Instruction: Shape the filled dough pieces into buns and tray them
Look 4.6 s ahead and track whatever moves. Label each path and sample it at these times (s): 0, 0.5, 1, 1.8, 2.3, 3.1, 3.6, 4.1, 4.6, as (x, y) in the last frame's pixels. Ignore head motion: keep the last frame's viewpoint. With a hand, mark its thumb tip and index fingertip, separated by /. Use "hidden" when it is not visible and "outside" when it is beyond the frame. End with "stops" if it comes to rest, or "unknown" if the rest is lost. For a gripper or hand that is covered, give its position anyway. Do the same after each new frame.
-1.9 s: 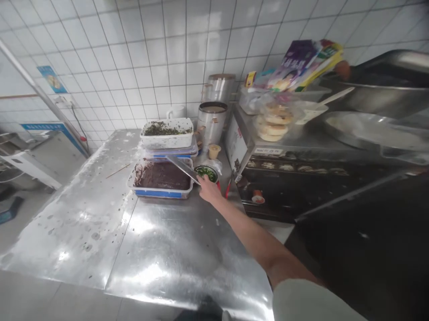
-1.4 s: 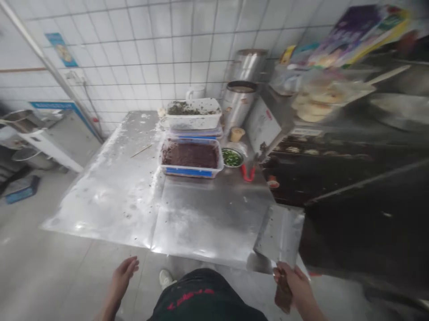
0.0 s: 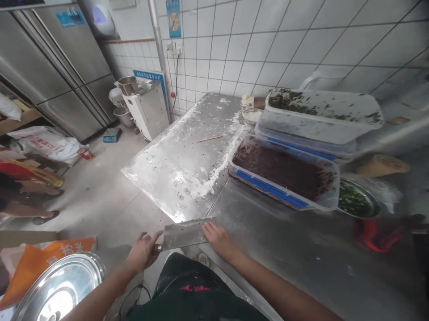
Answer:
steel cleaver with wooden handle: (184, 235) (179, 171) (171, 170) (167, 210) (153, 169) (147, 162) (143, 161) (132, 158) (157, 134)
left hand: (154, 252)/(164, 236) (161, 175)/(167, 172) (153, 171)/(161, 169) (142, 212)/(151, 207) (136, 167)/(142, 166) (134, 156)/(139, 157) (130, 157)/(137, 156) (125, 150)/(130, 152) (147, 129)/(152, 132)
right hand: (209, 232)/(203, 228) (199, 175)/(196, 174) (189, 173)/(186, 171) (188, 213)/(182, 208) (168, 172)/(166, 170) (159, 167)/(160, 166) (152, 166)/(153, 164) (139, 168)/(141, 163) (160, 141)/(162, 142)

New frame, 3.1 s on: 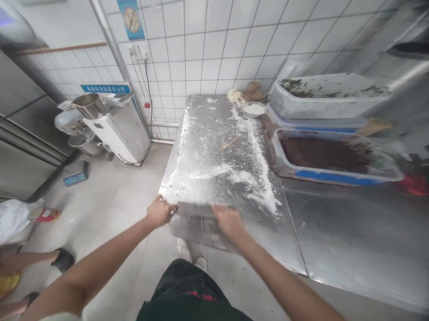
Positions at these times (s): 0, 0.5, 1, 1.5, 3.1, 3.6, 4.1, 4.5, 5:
steel cleaver with wooden handle: (194, 212) (179, 210) (160, 212) (179, 164) (169, 165) (166, 169) (184, 137) (172, 156) (179, 148)
left hand: (169, 212)/(175, 209) (158, 212)/(164, 206) (139, 203)/(149, 203) (160, 162)/(166, 163) (155, 155)/(164, 156) (151, 161)/(160, 162) (170, 132)/(174, 134) (157, 149)/(164, 150) (166, 141)/(174, 143)
right hand: (218, 213)/(212, 209) (199, 212)/(195, 208) (181, 224)/(177, 214) (192, 174)/(191, 173) (178, 175)/(176, 170) (177, 178)/(175, 171) (192, 139)/(192, 141) (181, 163)/(180, 159) (184, 159)/(185, 151)

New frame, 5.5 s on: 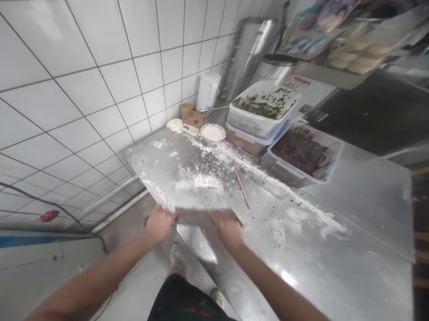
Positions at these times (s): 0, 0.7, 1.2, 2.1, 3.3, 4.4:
steel cleaver with wooden handle: (195, 218) (183, 209) (168, 184) (180, 149) (240, 210) (275, 267)
left hand: (171, 222)/(176, 214) (160, 210)/(166, 206) (149, 184)/(154, 180) (166, 146)/(170, 148) (219, 197)/(224, 198) (246, 237)/(259, 240)
right hand: (219, 221)/(209, 212) (204, 212)/(197, 206) (183, 184)/(180, 181) (192, 156)/(191, 155) (263, 226)/(256, 223) (302, 299)/(293, 284)

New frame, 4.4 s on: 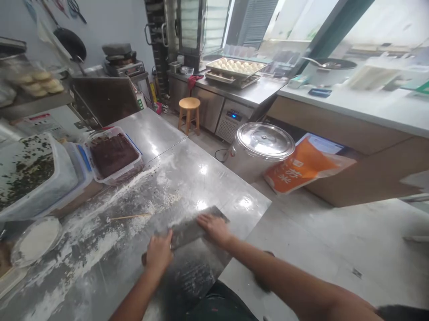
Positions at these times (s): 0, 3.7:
steel cleaver with wooden handle: (188, 231) (166, 160)
thin wooden stick: (129, 217) (130, 239)
left hand: (167, 249)/(171, 231) (116, 253)/(117, 255)
right hand: (203, 225)/(197, 222) (175, 163)/(175, 163)

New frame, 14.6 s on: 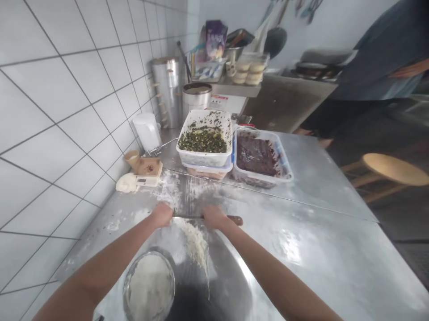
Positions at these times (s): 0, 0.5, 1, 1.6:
steel cleaver with wooden handle: (190, 217) (187, 189) (182, 192) (190, 220)
left hand: (167, 220)/(168, 219) (168, 185)/(168, 188) (167, 192)/(164, 193) (172, 222)/(168, 224)
right hand: (209, 221)/(205, 220) (204, 193)/(199, 192) (199, 193)/(196, 191) (212, 225)/(205, 222)

